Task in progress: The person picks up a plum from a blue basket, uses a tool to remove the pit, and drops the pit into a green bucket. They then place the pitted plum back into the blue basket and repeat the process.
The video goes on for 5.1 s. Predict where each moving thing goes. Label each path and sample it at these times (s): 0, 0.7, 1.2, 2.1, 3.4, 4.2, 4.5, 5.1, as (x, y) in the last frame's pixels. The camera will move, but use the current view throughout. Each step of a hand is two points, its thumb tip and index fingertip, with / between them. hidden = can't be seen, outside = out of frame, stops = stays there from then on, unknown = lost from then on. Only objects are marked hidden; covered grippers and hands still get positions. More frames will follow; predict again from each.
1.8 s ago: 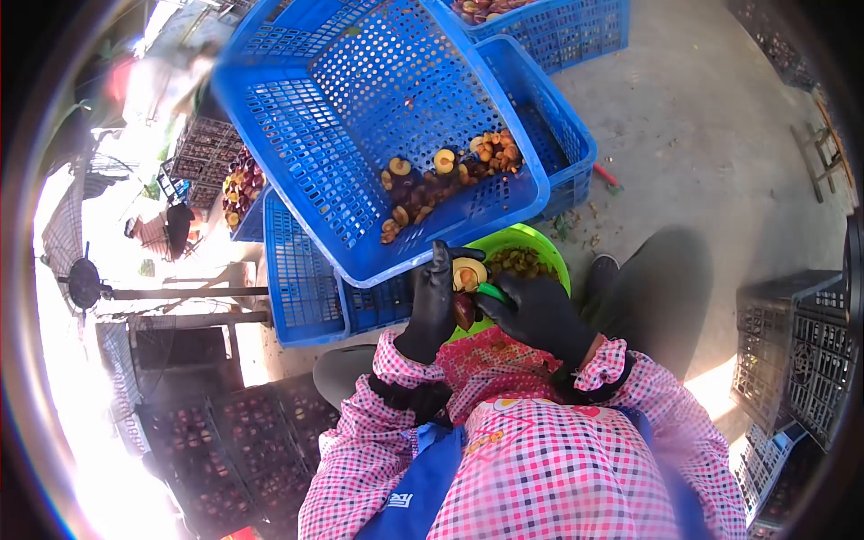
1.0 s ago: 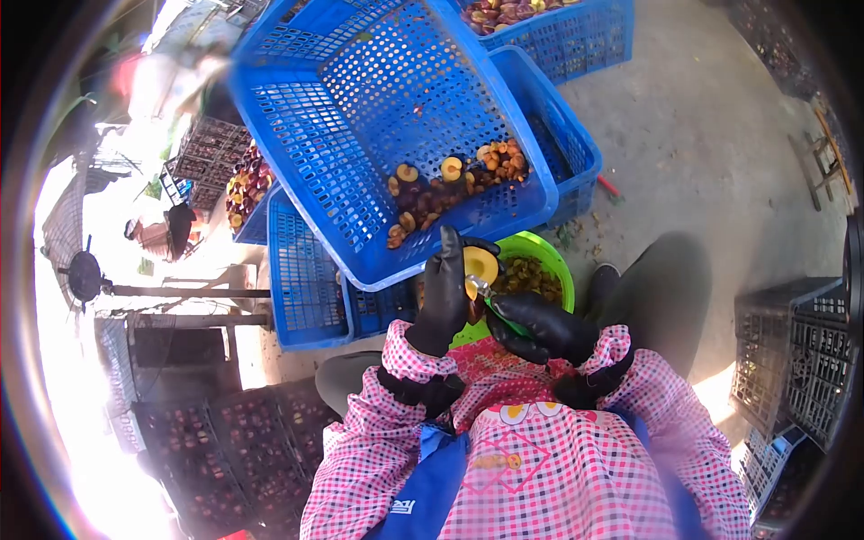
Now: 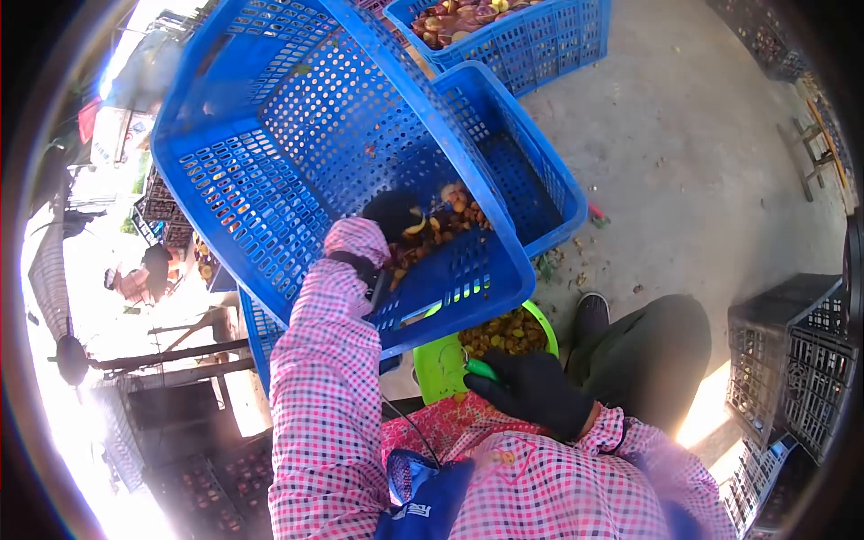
green-handled pitting tool: (477, 366) (475, 372) (473, 372) (474, 404) (474, 357) (465, 381) (464, 380) (468, 416)
halved plum: (414, 220) (436, 350) (448, 348) (447, 378) hidden hidden hidden hidden
halved plum: hidden hidden hidden hidden (425, 333) (442, 364) (442, 369) (394, 361)
left hand: (418, 218)/(414, 200) (426, 336)/(444, 321) (468, 344)/(432, 301) (387, 336)/(461, 337) (422, 351)/(430, 300) (403, 351)/(451, 338) (397, 352)/(451, 349) (337, 350)/(388, 343)
right hand: (475, 387)/(491, 374) (474, 389)/(489, 375) (470, 389)/(479, 370) (474, 405)/(474, 431) (475, 379)/(479, 363) (462, 399)/(472, 385) (461, 397)/(471, 387) (468, 416)/(475, 442)

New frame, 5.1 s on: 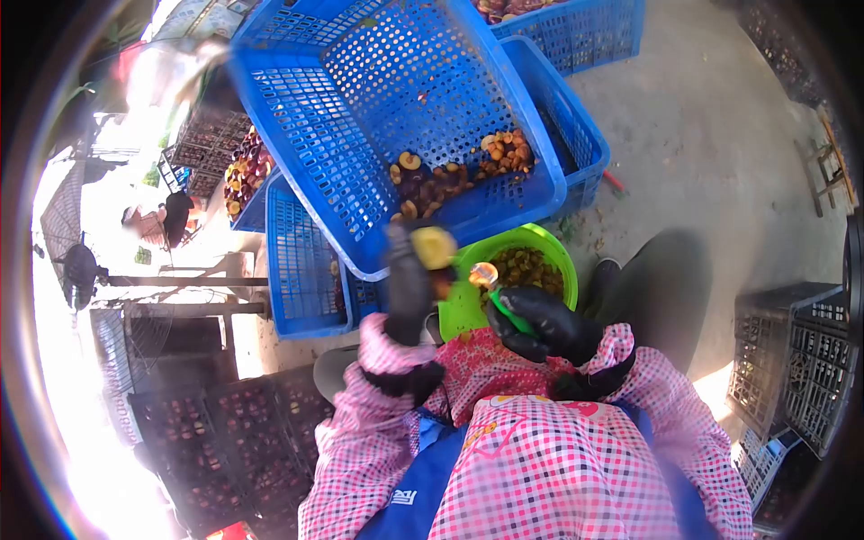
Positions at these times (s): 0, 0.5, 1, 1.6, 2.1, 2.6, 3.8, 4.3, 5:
green-handled pitting tool: (501, 302) (507, 280) (515, 267) (506, 266) (538, 222) (495, 279) (490, 310) (510, 297) (491, 275)
halved plum: hidden hidden hidden hidden (492, 222) (472, 260) (378, 258) hidden hidden
halved plum: (409, 161) (409, 161) (409, 161) (409, 161) (409, 161) (409, 161) (409, 161) (409, 161) (465, 254)
left hand: (383, 226)/(429, 235) (484, 148)/(487, 134) (511, 149)/(517, 138) (517, 151)/(520, 158) (460, 194)/(500, 200) (440, 244)/(475, 237) (340, 253)/(377, 236) (407, 155)/(403, 139) (454, 241)/(468, 224)
right hand: (501, 299)/(503, 335) (499, 299)/(501, 294) (508, 278)/(512, 280) (498, 279)/(505, 282) (551, 221)/(516, 236) (493, 294)/(507, 288) (493, 317)/(498, 342) (505, 314)/(527, 306) (492, 292)/(503, 282)

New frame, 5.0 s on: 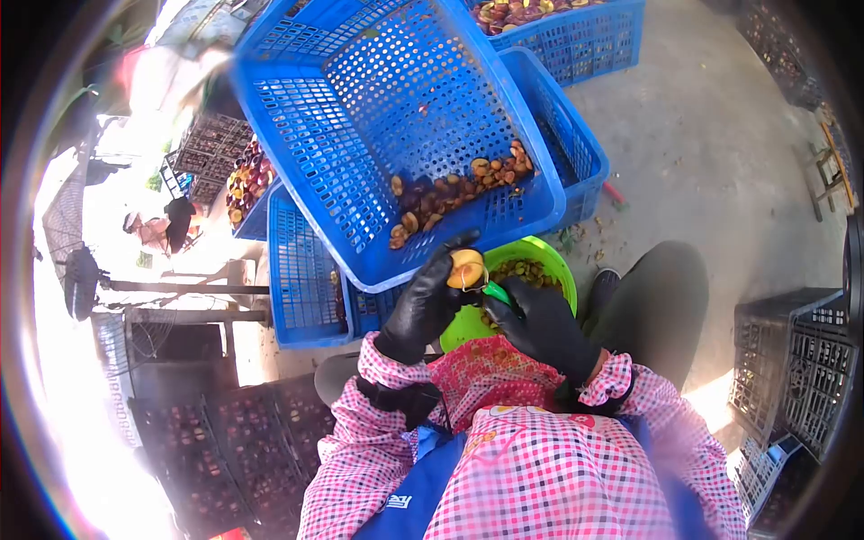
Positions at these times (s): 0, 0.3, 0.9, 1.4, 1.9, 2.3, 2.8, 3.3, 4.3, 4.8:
green-handled pitting tool: (490, 289) (491, 295) (489, 295) (496, 328) (485, 324) (488, 345) (493, 303) (494, 293) (486, 302) (483, 313)
halved plum: (464, 269) (465, 276) (478, 277) (470, 290) (467, 305) (466, 292) hidden hidden hidden hidden
halved plum: hidden hidden hidden hidden hidden hidden hidden (411, 228) (466, 290) (473, 296)
left hand: (453, 256)/(468, 238) (437, 260)/(472, 252) (441, 257)/(491, 259) (424, 268)/(488, 267) (431, 267)/(490, 295) (412, 267)/(476, 276) (326, 231)/(304, 220) (415, 219)/(422, 193) (432, 267)/(476, 270) (436, 268)/(486, 280)
right hand: (490, 306)/(502, 295) (488, 312)/(497, 298) (489, 306)/(489, 320) (497, 306)/(497, 352) (490, 323)/(498, 356) (495, 328)/(502, 371) (499, 306)/(497, 335) (498, 305)/(495, 329) (482, 321)/(496, 312) (487, 318)/(493, 348)

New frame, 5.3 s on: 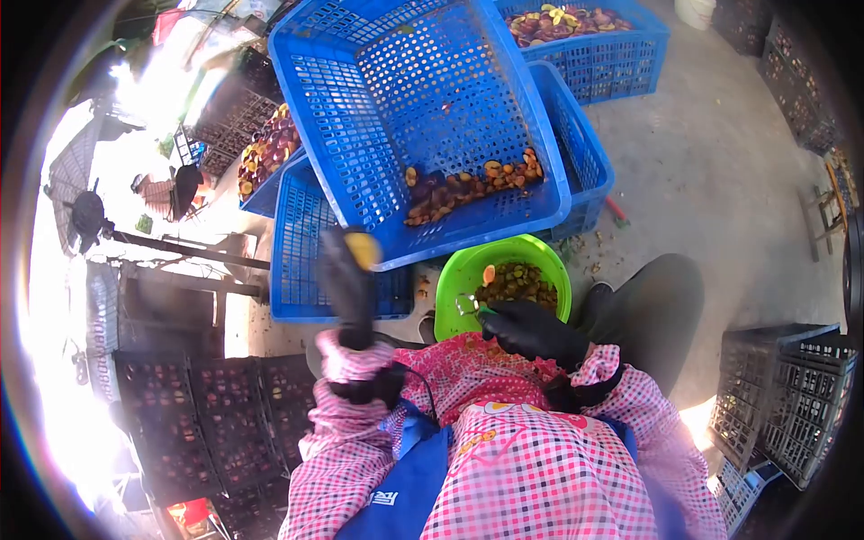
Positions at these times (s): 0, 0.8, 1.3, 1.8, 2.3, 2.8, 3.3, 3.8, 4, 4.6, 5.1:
green-handled pitting tool: (479, 309) (498, 280) (517, 257) (503, 275) (490, 290) (489, 298) (492, 314) (485, 295) (499, 288) (555, 240) (486, 301)
halved plum: hidden hidden (485, 227) (483, 264) (472, 278) (478, 283) (485, 276) hidden hidden hidden hidden
halved plum: hidden hidden hidden hidden hidden hidden hidden hidden hidden (499, 255) (459, 294)
left hand: (368, 233)/(371, 240) (460, 197)/(458, 191) (465, 212)/(488, 211) (452, 247)/(484, 249) (435, 244)/(481, 263) (450, 239)/(490, 273) (440, 243)/(491, 258) (391, 179)/(382, 170) (443, 180)/(435, 179) (484, 251)/(497, 222) (469, 298)/(460, 268)
right hand: (488, 317)/(490, 336) (495, 292)/(500, 293) (518, 271)/(518, 262) (503, 287)/(509, 288) (488, 302)/(500, 307) (491, 306)/(495, 331) (501, 303)/(498, 344) (492, 302)/(489, 331) (498, 295)/(495, 321) (552, 245)/(534, 244) (487, 315)/(494, 304)

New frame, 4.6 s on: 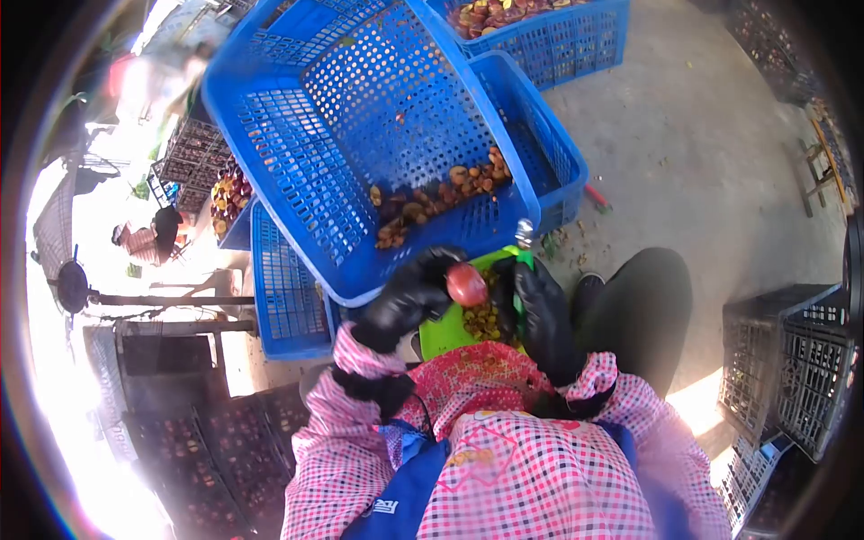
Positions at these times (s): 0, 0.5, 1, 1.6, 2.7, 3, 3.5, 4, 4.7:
green-handled pitting tool: (524, 262) (460, 331) (461, 336) (463, 354) (474, 321) (483, 299) (463, 315) (464, 317) (453, 334)
halved plum: (466, 285) (435, 322) (442, 327) (440, 309) hidden hidden hidden hidden hidden
halved plum: hidden hidden hidden hidden hidden hidden (437, 294) (447, 308) (348, 296)
left hand: (448, 285)/(459, 248) (445, 325)/(431, 296) (402, 301)/(448, 301) (385, 288)/(451, 289) (394, 188)/(378, 181) (412, 188)/(407, 177) (405, 278)/(444, 268) (409, 284)/(457, 284) (327, 280)/(357, 281)
right hand: (520, 269)/(501, 269) (463, 347)/(470, 332) (457, 350)/(474, 348) (468, 350)/(469, 383) (465, 342)/(472, 305) (474, 316)/(483, 289) (460, 329)/(472, 319) (459, 336)/(465, 326) (465, 350)/(475, 365)

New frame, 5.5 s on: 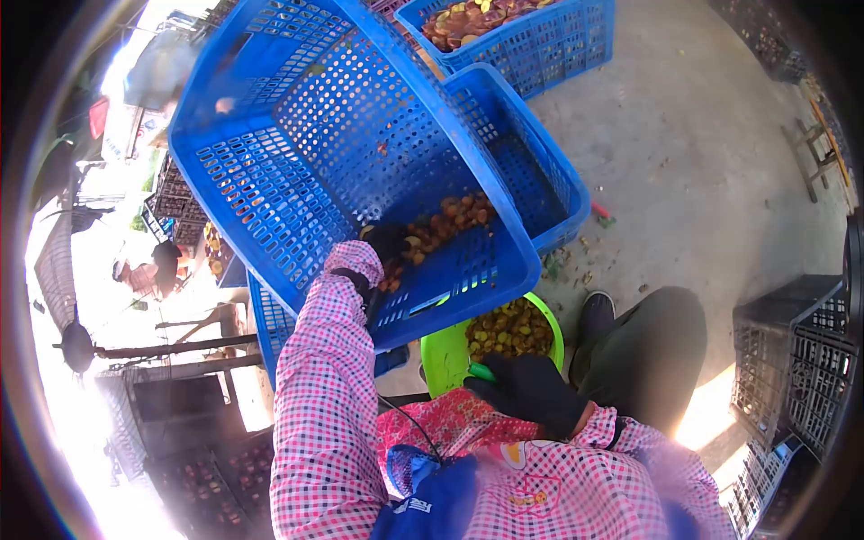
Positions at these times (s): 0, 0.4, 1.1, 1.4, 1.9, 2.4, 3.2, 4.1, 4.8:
green-handled pitting tool: (477, 370) (514, 318) (462, 387) (463, 384) (467, 422) (465, 399) (481, 371) (462, 385) (455, 410)
halved plum: hidden (459, 312) (439, 377) (443, 373) (444, 385) hidden hidden hidden hidden
halved plum: hidden hidden hidden hidden hidden hidden hidden (440, 381) (296, 371)
left hand: (413, 240)/(416, 235) (452, 306)/(464, 284) (409, 365)/(444, 351) (401, 353)/(448, 349) (400, 376)/(455, 361) (284, 314)/(275, 305) (419, 252)/(418, 248) (403, 361)/(449, 359) (277, 363)/(307, 351)
right hand: (472, 388)/(489, 375) (489, 346)/(504, 316) (461, 404)/(476, 390) (462, 399)/(473, 388) (466, 410)/(475, 442) (461, 416)/(474, 413) (473, 392)/(480, 378) (456, 404)/(472, 395) (464, 416)/(471, 436)

